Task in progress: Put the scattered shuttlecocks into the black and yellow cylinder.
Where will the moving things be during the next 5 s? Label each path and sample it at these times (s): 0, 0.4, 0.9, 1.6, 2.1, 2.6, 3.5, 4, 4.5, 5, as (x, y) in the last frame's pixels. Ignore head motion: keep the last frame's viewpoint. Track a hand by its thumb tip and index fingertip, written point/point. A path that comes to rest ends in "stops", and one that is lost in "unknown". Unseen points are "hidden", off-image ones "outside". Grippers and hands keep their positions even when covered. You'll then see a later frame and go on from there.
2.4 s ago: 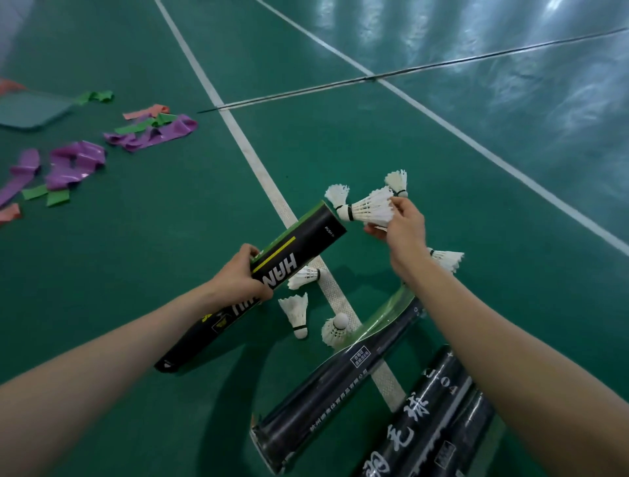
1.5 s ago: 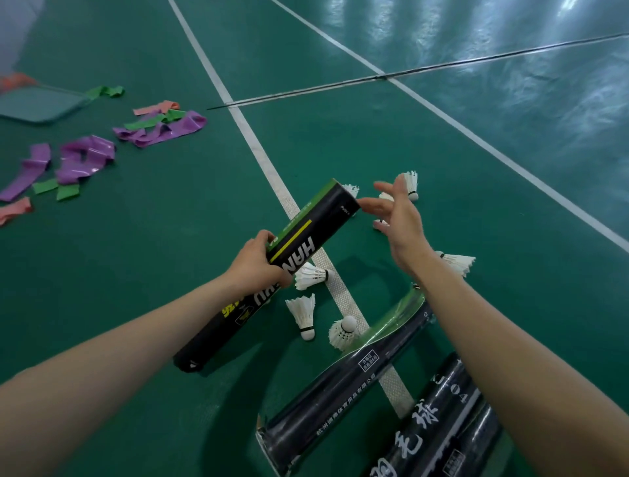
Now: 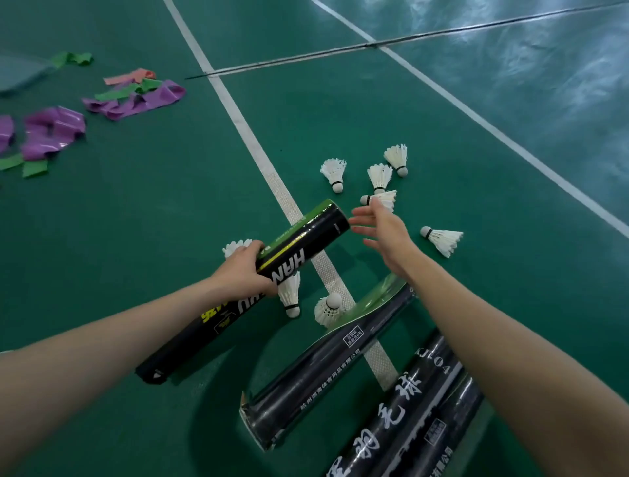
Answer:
black, yellow and green cylinder: (246, 290) (221, 312) (228, 309) (243, 299) (168, 331) (211, 310) (284, 259) (325, 275) (344, 273) (423, 261)
white shuttlecock: (329, 309) (326, 308) (348, 246) hidden hidden hidden hidden hidden hidden hidden
white shuttlecock: (290, 294) (290, 294) (290, 294) (290, 294) (286, 294) (342, 205) hidden hidden hidden hidden
white shuttlecock: (443, 240) (443, 240) (443, 240) (443, 240) (443, 240) (443, 240) (443, 240) (444, 236) (448, 216) hidden
left hand: (276, 290)/(268, 251) (259, 304)/(245, 264) (266, 302)/(253, 263) (273, 301)/(266, 263) (212, 317)/(200, 281) (244, 301)/(231, 258) (305, 268)/(297, 226) (360, 274)/(345, 241) (371, 282)/(363, 242) (458, 272)/(456, 224)
right hand: (369, 200)/(347, 214) (324, 306)/(322, 291) (351, 246)/(350, 211) (348, 197)/(334, 208) (283, 293)/(282, 264) (348, 198)/(350, 191) (394, 166)/(391, 148) (437, 244)/(438, 238) (461, 216)/(463, 209) (597, 204)/(586, 202)

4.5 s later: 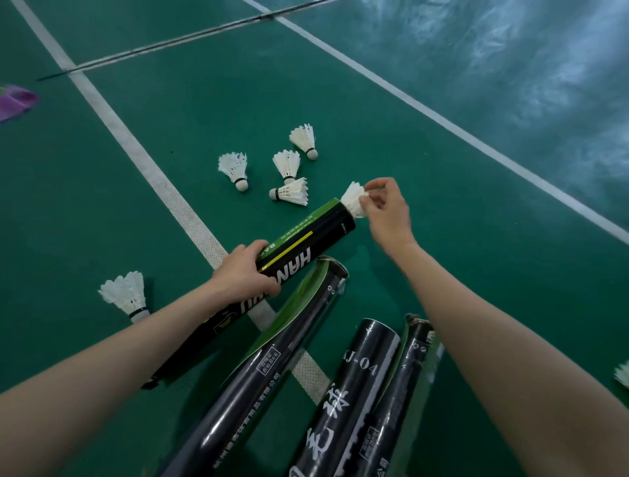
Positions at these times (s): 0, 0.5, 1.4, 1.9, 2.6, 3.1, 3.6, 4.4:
black, yellow and green cylinder: (251, 288) (328, 258) (434, 337) (458, 319) (459, 321) (413, 281) (229, 273) (60, 370)
white shuttlecock: (622, 374) (622, 374) (622, 374) (622, 374) (626, 370) (574, 270) (392, 177) hidden
left hand: (280, 292)/(270, 246) (365, 263)/(359, 208) (496, 378)/(508, 325) (493, 358)/(510, 299) (511, 352)/(525, 301) (464, 302)/(475, 247) (278, 262)/(259, 198) (106, 331)/(67, 280)
right hand: (364, 197)/(365, 190) (484, 164)/(479, 162) (594, 476)/(626, 459) outside outside/(624, 367) (575, 283)/(587, 291) (411, 167)/(409, 186) (124, 183)/(128, 206)

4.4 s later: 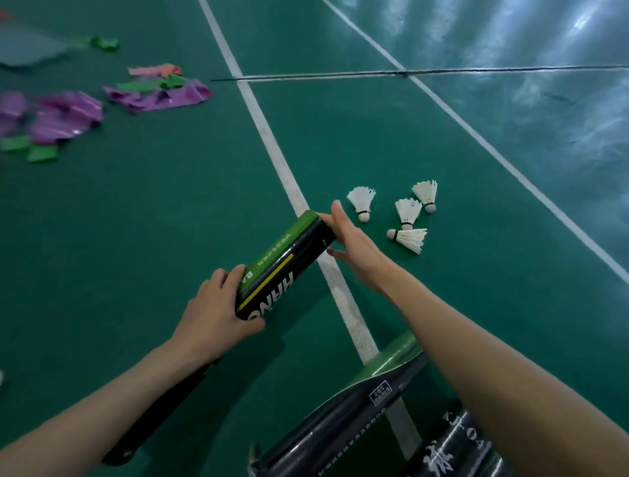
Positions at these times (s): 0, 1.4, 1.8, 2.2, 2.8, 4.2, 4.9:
black, yellow and green cylinder: (224, 334) (245, 309) (270, 276) (273, 275) (287, 283) (322, 278) (334, 283)
white shuttlecock: (408, 212) (408, 212) (408, 212) (408, 212) (408, 212) (422, 223) (425, 214)
left hand: (265, 316)/(244, 260) (279, 313)/(266, 259) (313, 272)/(301, 226) (320, 271)/(314, 231) (329, 286)/(321, 241) (350, 277)/(338, 238) (364, 284)/(359, 239)
right hand: (331, 202)/(306, 215) (360, 214)/(337, 208) (374, 188)/(354, 197) (403, 229)/(402, 224) (428, 226)/(425, 211) (424, 220)/(430, 210) (445, 192)/(434, 194)

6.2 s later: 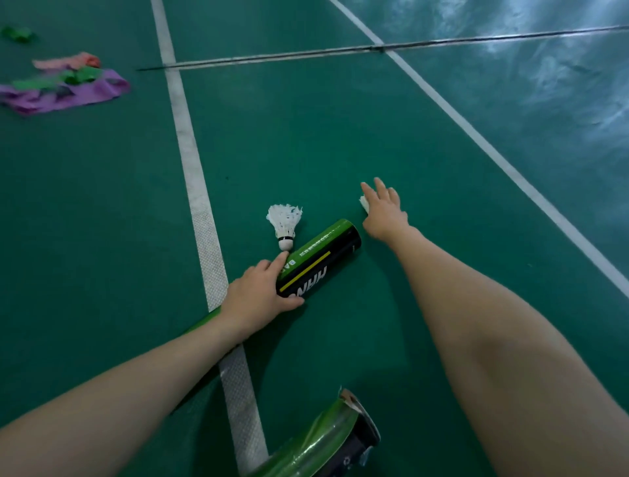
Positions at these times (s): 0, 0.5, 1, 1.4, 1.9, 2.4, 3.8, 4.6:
black, yellow and green cylinder: (258, 307) (258, 310) (198, 362) (157, 374) (145, 360) (164, 356) (200, 331) outside
white shuttlecock: (367, 204) (391, 225) (371, 227) (298, 223) hidden hidden hidden hidden
white shuttlecock: (284, 225) (284, 225) (284, 225) (284, 225) (284, 225) (292, 251) hidden outside
left hand: (306, 293)/(284, 244) (307, 295)/(286, 246) (256, 350)/(250, 282) (216, 356)/(203, 278) (204, 322)/(185, 274) (208, 333)/(182, 281) (251, 378)/(210, 264) (167, 434)/outside
right hand: (381, 221)/(366, 182) (411, 216)/(406, 219) (392, 217)/(384, 219) (322, 204)/(343, 188) (294, 228)/(300, 206) (293, 241)/(295, 220) unknown

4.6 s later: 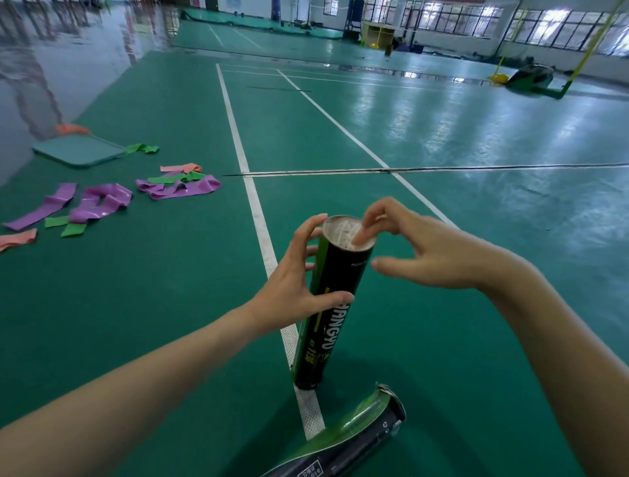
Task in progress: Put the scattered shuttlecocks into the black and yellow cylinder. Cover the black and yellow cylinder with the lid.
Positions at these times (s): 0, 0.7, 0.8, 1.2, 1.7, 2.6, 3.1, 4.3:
black, yellow and green cylinder: (328, 305) (335, 307) (334, 307) (329, 302) (199, 315) outside outside (15, 469)
white round lid: hidden hidden hidden hidden hidden outside outside (84, 325)
white shuttlecock: (343, 234) (359, 240) (357, 238) (346, 227) hidden hidden hidden hidden
left hand: (354, 294)/(331, 218) (350, 272)/(339, 254) (348, 269)/(338, 257) (344, 258)/(324, 209) (266, 276)/(256, 218) (11, 446)/outside outside (115, 393)/(107, 332)
right hand: (367, 265)/(365, 235) (365, 266)/(362, 231) (362, 264)/(360, 231) (356, 255)/(356, 224) (289, 237)/(296, 220) (51, 391)/(39, 370) outside (122, 316)/(109, 310)

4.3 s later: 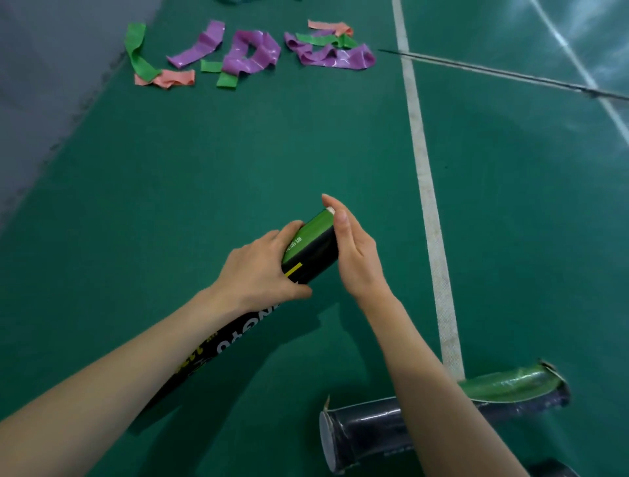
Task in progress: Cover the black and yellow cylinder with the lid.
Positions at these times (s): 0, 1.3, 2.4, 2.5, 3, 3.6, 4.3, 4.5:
black, yellow and green cylinder: (236, 317) (458, 334) outside outside outside outside outside outside
white round lid: (332, 213) outside outside outside outside hidden outside outside
left hand: (312, 281)/(305, 216) (573, 401)/(625, 344) outside outside outside outside outside outside
right hand: (339, 209)/(319, 195) outside outside outside outside outside outside outside

